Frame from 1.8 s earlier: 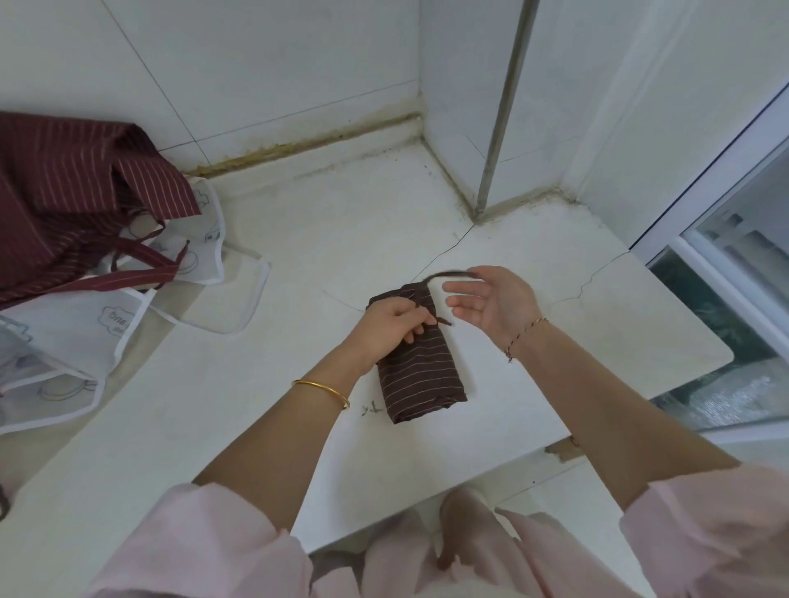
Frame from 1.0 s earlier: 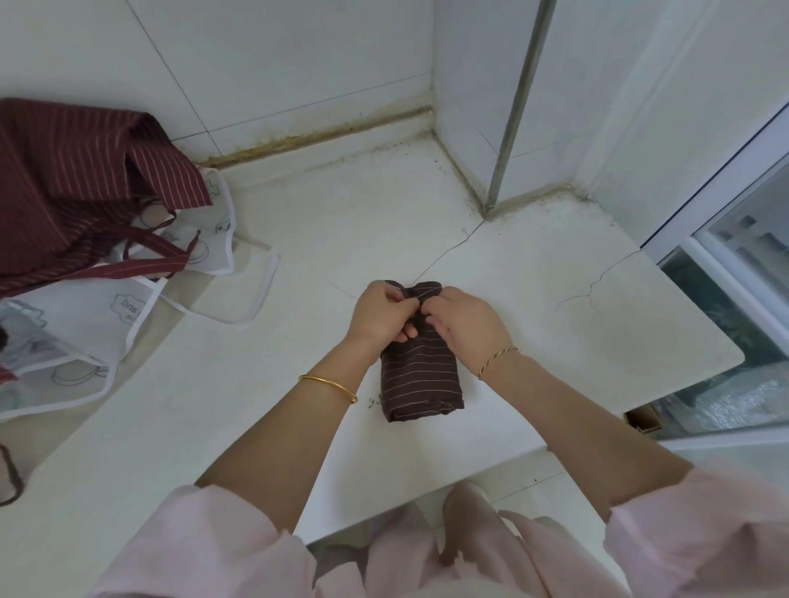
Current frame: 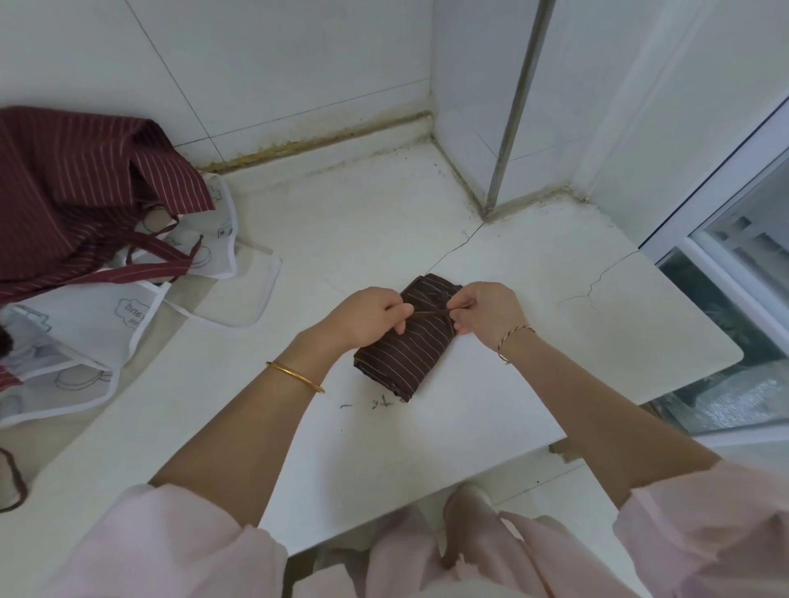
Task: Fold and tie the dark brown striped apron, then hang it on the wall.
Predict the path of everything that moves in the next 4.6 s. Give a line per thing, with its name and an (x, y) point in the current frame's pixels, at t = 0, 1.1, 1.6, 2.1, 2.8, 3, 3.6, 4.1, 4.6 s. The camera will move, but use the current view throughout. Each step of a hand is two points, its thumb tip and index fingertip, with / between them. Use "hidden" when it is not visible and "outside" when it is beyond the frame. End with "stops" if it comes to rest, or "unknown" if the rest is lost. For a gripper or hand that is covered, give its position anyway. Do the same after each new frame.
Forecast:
dark brown striped apron: (412, 338) (425, 344) (425, 342) (429, 340) (434, 349) (431, 351) (424, 345) (433, 337) (578, 190)
left hand: (409, 303)/(401, 329) (445, 304)/(438, 323) (438, 301)/(442, 314) (431, 321)/(435, 306) (428, 316)/(437, 312) (433, 319)/(436, 314) (420, 325)/(411, 325) (434, 312)/(429, 302) (602, 113)/(578, 128)
right hand: (460, 312)/(450, 308) (468, 313)/(440, 292) (464, 296)/(463, 301) (456, 324)/(461, 336) (449, 315)/(446, 323) (446, 314)/(438, 316) (456, 318)/(453, 322) (463, 317)/(469, 311) (621, 137)/(641, 88)

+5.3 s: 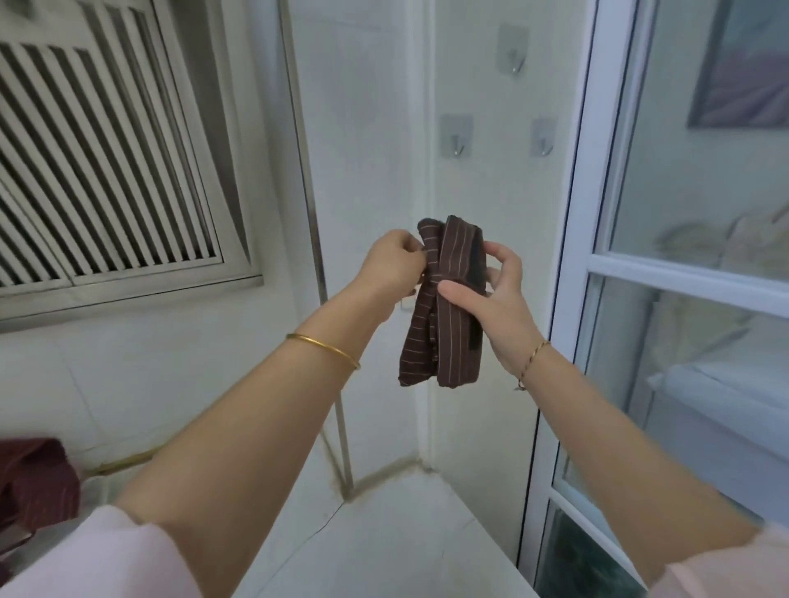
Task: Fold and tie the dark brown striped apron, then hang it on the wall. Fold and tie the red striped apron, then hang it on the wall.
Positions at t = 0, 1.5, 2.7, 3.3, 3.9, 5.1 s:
dark brown striped apron: (444, 302) (478, 185) hidden hidden hidden hidden
red striped apron: (32, 487) (32, 487) (32, 487) outside outside outside
left hand: (418, 251)/(427, 255) (470, 130)/(467, 128) (112, 504)/(121, 488) outside outside (8, 583)/outside
right hand: (439, 282)/(479, 243) (483, 165)/(521, 147) (185, 462)/(178, 435) outside outside (107, 442)/(86, 463)

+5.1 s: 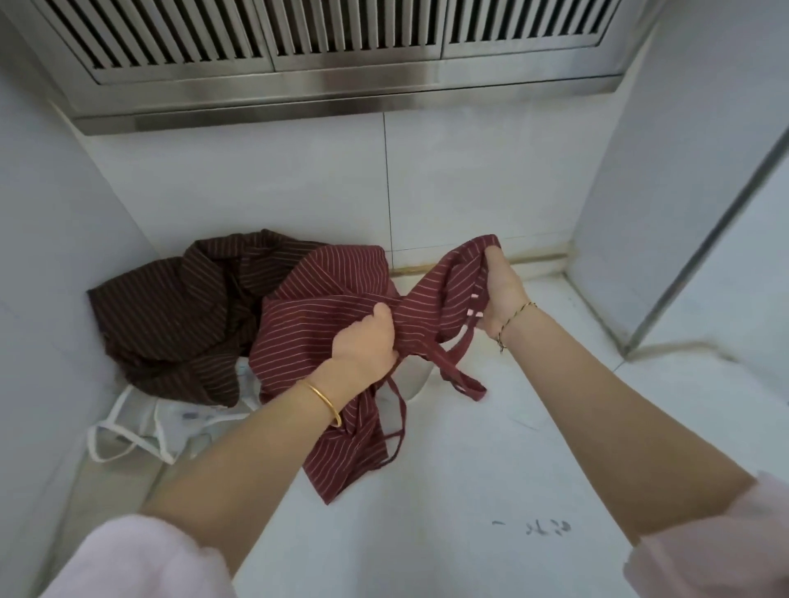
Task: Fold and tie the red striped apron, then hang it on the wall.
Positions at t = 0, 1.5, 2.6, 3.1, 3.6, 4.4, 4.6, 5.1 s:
red striped apron: (345, 333) outside outside outside outside outside (685, 594) (394, 316)
left hand: (401, 348)/(382, 324) outside outside/(671, 581) outside (652, 594)/(665, 545) (499, 449)/(538, 445) (424, 339)/(432, 310) (515, 299)/(524, 263)
right hand: (477, 250)/(451, 266) outside outside outside outside (753, 396)/(705, 387) (573, 308)/(549, 299) (535, 251)/(531, 253)

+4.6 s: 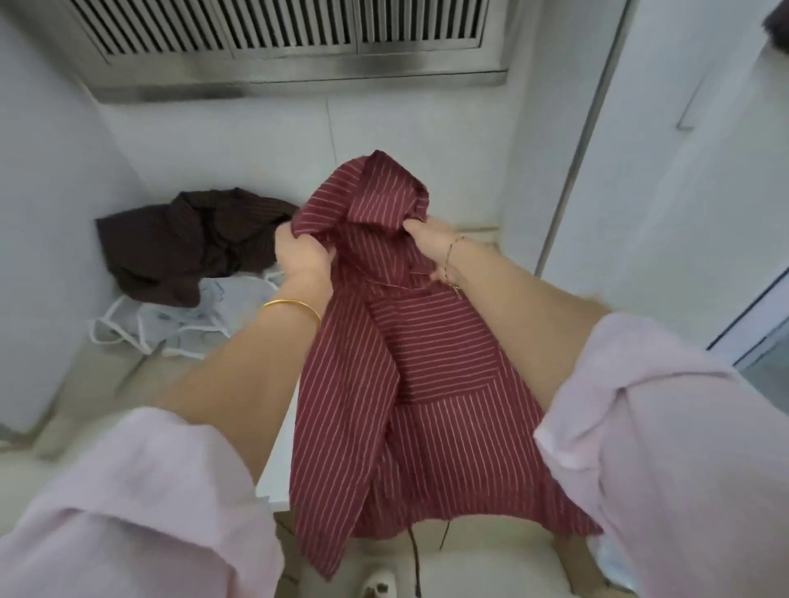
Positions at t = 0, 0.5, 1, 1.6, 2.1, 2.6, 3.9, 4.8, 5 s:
red striped apron: (413, 370) (289, 237) (429, 360) (427, 377) (419, 375) (412, 343) (425, 346) (430, 362) (427, 356)
left hand: (302, 238)/(308, 218) (375, 220)/(390, 199) (390, 323)/(387, 317) (392, 310)/(399, 305) (345, 314)/(371, 289) (324, 263)/(322, 251) (406, 316)/(397, 289) (430, 363)/(431, 354) (459, 418)/(451, 411)
right hand: (397, 219)/(399, 221) (424, 203)/(428, 207) (440, 323)/(440, 318) (438, 317)/(431, 300) (457, 314)/(450, 298) (475, 261)/(474, 237) (444, 287)/(454, 274) (476, 378)/(465, 363) (488, 393)/(477, 387)

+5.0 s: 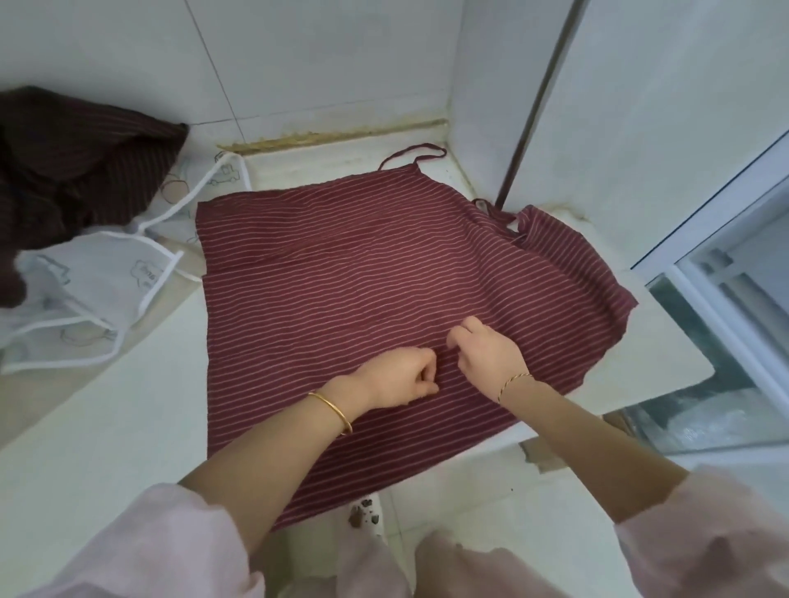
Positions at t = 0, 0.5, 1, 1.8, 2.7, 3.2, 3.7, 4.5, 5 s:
red striped apron: (388, 314) (412, 319) (429, 312) (391, 343) (348, 340) (351, 342) (355, 327) (364, 333) (352, 328)
left hand: (439, 388)/(429, 382) (436, 409)/(432, 406) (378, 386)/(384, 337) (358, 369)/(349, 313) (315, 279)/(314, 304) (303, 280)/(291, 277) (324, 266)/(320, 260) (298, 268)/(290, 269) (250, 262)/(244, 264)
right hand: (467, 347)/(452, 340) (485, 403)/(474, 372) (510, 321)/(492, 311) (462, 318)/(439, 322) (397, 215)/(394, 221) (392, 255)/(384, 241) (397, 144)/(389, 156) (367, 242)/(372, 241) (367, 225)/(381, 226)

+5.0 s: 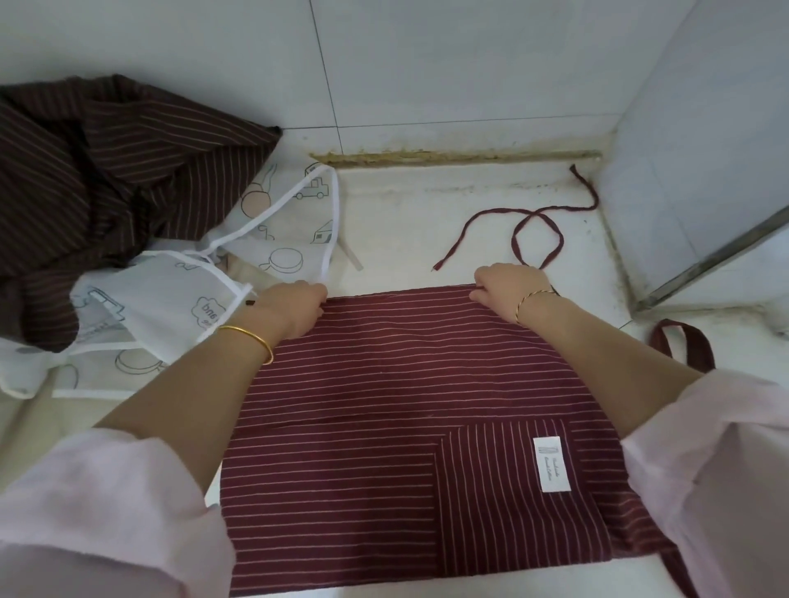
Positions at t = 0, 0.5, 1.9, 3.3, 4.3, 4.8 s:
red striped apron: (425, 413) (426, 414) (455, 397) (467, 404) (453, 395) (448, 401)
left hand: (322, 305)/(316, 303) (317, 307)/(310, 300) (373, 346)/(365, 313) (286, 280)/(291, 286) (414, 366)/(406, 336) (421, 372)/(416, 346)
right hand: (470, 284)/(486, 287) (498, 268)/(524, 292) (403, 319)/(401, 299) (385, 294)/(394, 301) (456, 370)/(462, 343) (495, 391)/(494, 355)

